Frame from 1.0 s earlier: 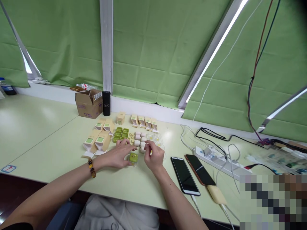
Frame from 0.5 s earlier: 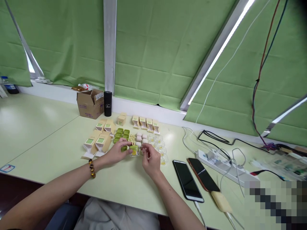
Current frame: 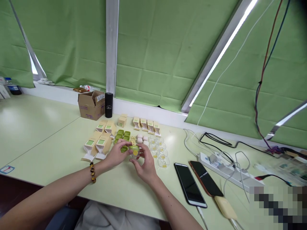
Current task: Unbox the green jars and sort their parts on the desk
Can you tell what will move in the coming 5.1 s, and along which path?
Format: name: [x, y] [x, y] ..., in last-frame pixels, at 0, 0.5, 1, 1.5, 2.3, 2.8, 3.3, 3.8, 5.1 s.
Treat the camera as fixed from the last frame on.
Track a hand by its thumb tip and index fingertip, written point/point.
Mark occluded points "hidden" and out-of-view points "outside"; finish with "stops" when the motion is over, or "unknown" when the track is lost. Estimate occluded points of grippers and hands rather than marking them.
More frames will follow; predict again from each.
green jar base with pale pink inner pot: [134, 151] [137, 147] [137, 149] [137, 149] [135, 148] [132, 148] [126, 141] [127, 142] [128, 144]
clear plastic jar cover: [135, 155] [138, 151] [139, 153] [140, 154] [139, 152] [138, 152] [142, 149] [155, 150] [154, 154]
left hand: [133, 150]/[133, 145] [129, 145]/[133, 142] [134, 151]/[133, 144] [130, 146]/[132, 144] [132, 149]/[131, 147] [131, 147]/[129, 149] [124, 137]/[122, 140] [125, 139]/[122, 141] [128, 142]/[124, 142]
right hand: [132, 159]/[137, 145] [140, 152]/[142, 142] [143, 150]/[138, 146] [144, 149]/[135, 147] [137, 157]/[139, 145] [134, 155]/[140, 143] [141, 154]/[148, 141] [162, 155]/[159, 156] [155, 157]/[152, 146]

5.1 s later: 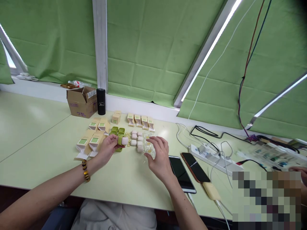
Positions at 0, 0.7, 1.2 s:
green jar base with pale pink inner pot: [122, 141] [127, 143] [134, 142]
clear plastic jar cover: [149, 149] [151, 156] [151, 156]
left hand: [122, 139]/[118, 139] [129, 144]/[130, 144] [127, 140]/[133, 130]
right hand: [149, 152]/[146, 141] [125, 149]/[129, 138] [130, 147]/[136, 139]

